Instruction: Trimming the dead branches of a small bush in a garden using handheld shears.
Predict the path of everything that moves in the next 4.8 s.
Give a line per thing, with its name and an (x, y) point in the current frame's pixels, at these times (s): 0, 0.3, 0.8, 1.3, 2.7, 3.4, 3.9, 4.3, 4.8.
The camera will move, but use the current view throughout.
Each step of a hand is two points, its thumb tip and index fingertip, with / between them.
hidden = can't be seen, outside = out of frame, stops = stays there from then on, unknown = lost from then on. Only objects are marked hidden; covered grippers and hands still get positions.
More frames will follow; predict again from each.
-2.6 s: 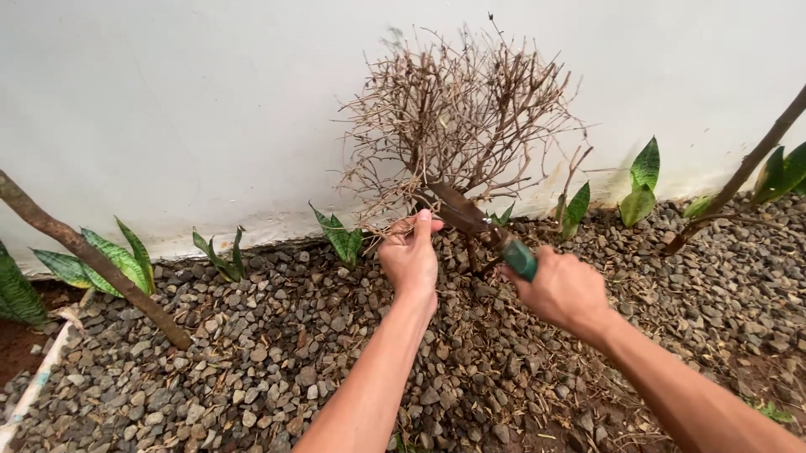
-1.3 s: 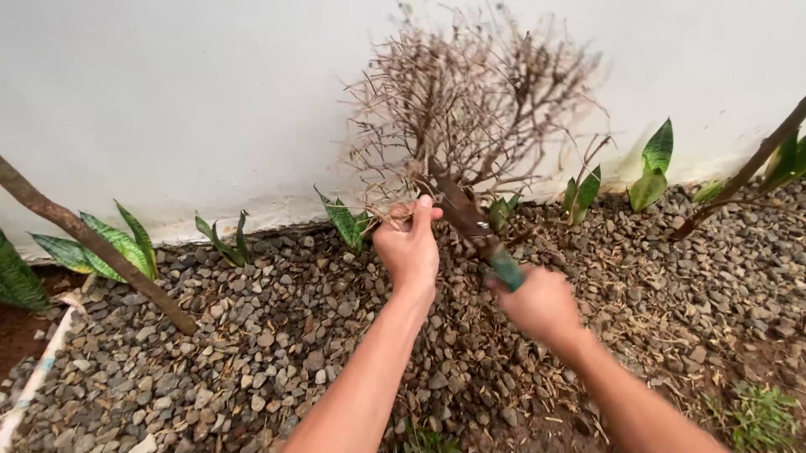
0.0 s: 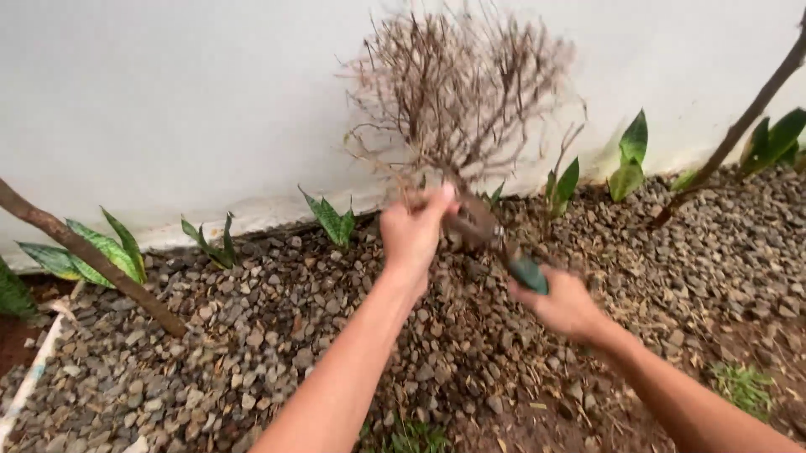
green-handled garden shears: (500, 245) (490, 260) (624, 265) outside (655, 251) (578, 243) (576, 243) (576, 245) (579, 255)
dry branched twig: (397, 182) (378, 228) (581, 221) (601, 204) hidden hidden hidden hidden hidden
left hand: (447, 191)/(450, 204) (419, 230)/(426, 244) (628, 239)/(613, 261) (634, 231)/(604, 234) (460, 193)/(456, 194) (460, 191)/(457, 196) (469, 194)/(460, 198) (485, 196)/(479, 187) (494, 188)/(489, 196)
right hand: (517, 287)/(530, 293) (513, 300)/(529, 308) (659, 301)/(702, 311) outside (658, 281)/(667, 310) (568, 263)/(558, 293) (566, 266)/(558, 296) (566, 268)/(559, 297) (573, 281)/(568, 311)

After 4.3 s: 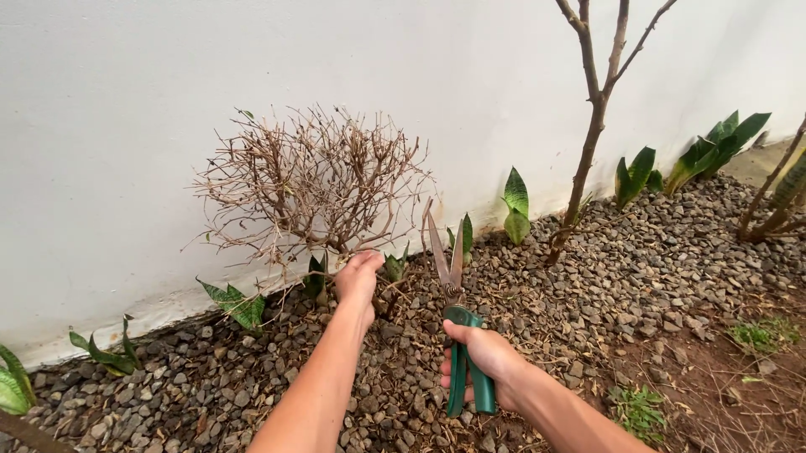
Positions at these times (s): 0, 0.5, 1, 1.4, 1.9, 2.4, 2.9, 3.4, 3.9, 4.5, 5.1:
green-handled garden shears: (455, 301) (459, 310) (520, 320) (464, 289) (450, 274) (425, 255) (416, 264) (425, 284) (398, 319) (347, 343) (332, 353)
left hand: (381, 260)/(377, 252) (386, 252)/(385, 259) (371, 262)/(369, 258) (350, 261)/(330, 255) (341, 264)/(342, 269) (338, 265)/(340, 269) (335, 267)/(337, 271) (338, 262)/(341, 268) (336, 258)/(341, 264) (337, 256)/(338, 267) (347, 262)/(342, 277)
right hand: (448, 325)/(447, 354) (455, 336)/(457, 366) (542, 357)/(570, 375) (493, 318)/(529, 334) (494, 286)/(521, 297) (451, 268)/(488, 265) (429, 284)/(462, 282) (443, 304)/(482, 311) (418, 343)/(444, 365) (365, 352)/(341, 397) (368, 361)/(333, 396)

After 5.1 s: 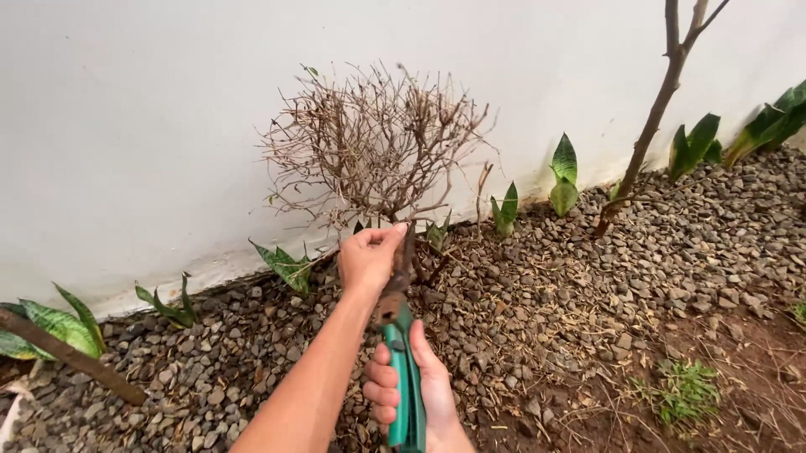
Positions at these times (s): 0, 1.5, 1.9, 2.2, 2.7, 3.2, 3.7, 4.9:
green-handled garden shears: (394, 315) (434, 364) (494, 348) (553, 300) (628, 302) (555, 353) (460, 363) (433, 356)
left hand: (402, 223)/(395, 240) (403, 212)/(405, 234) (432, 230)/(436, 234) (557, 250)/(555, 251) outside/(798, 376) (722, 284)/(685, 262) (358, 267)/(319, 265) (303, 213)/(311, 217)
right hand: (429, 323)/(399, 356) (440, 403)/(432, 396) (488, 373)/(481, 382) (544, 319)/(530, 328) (622, 321)/(605, 329) (536, 354)/(534, 360) (452, 394)/(454, 413) (442, 386)/(445, 393)

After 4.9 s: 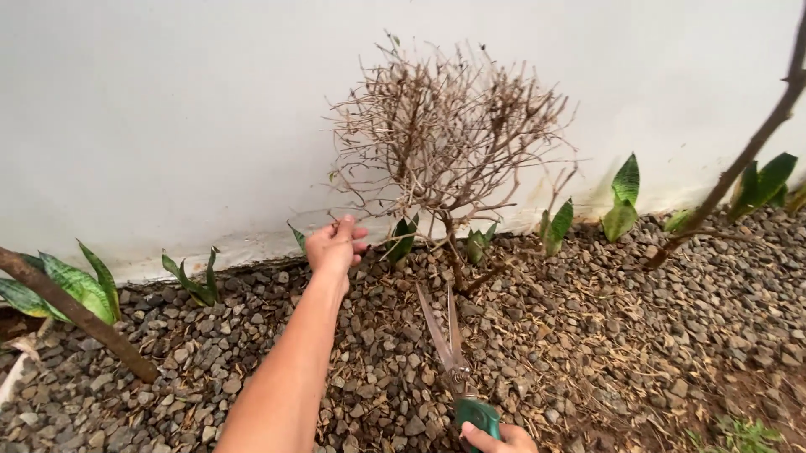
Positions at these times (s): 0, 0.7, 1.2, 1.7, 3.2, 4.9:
green-handled garden shears: (462, 388) (453, 310) (440, 345) (442, 346) (453, 279) hidden
left hand: (350, 218)/(357, 223) (367, 280)/(369, 272) (371, 278)/(378, 295) (418, 234)/(424, 232) (410, 240)/(426, 240) (474, 402)/(465, 388)
right hand: (471, 423)/(471, 431) (443, 343)/(465, 361) (438, 372)/(439, 389) (441, 367)/(424, 391) (463, 275)/(443, 266) unknown

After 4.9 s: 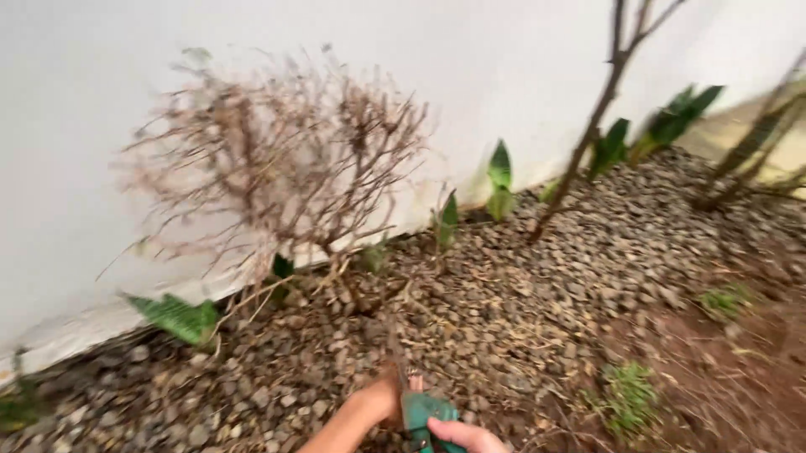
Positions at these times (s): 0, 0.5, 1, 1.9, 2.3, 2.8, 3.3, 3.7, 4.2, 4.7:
green-handled garden shears: hidden (706, 412) (629, 326) (451, 325) (428, 331) (414, 338) (402, 339) (383, 338) (347, 245) (354, 249)
left hand: (411, 418)/(401, 404) (597, 388)/(587, 394) (553, 336)/(544, 320) (320, 269)/(314, 244) (297, 249)/(308, 256) (315, 258)/(319, 261) (297, 265)/(309, 264) (292, 272)/(307, 272) (291, 269)/(301, 264) (286, 302)/(291, 270)

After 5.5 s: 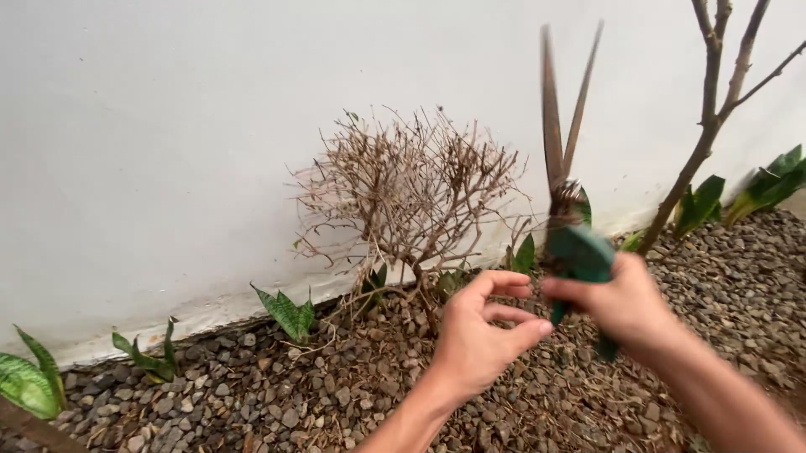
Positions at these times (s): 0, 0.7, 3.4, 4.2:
green-handled garden shears: (565, 216) outside hidden hidden
left hand: (541, 325)/(525, 290) (673, 351)/(663, 329) (419, 239)/(395, 252) (411, 244)/(398, 257)
right hand: (549, 287)/(553, 276) outside unknown

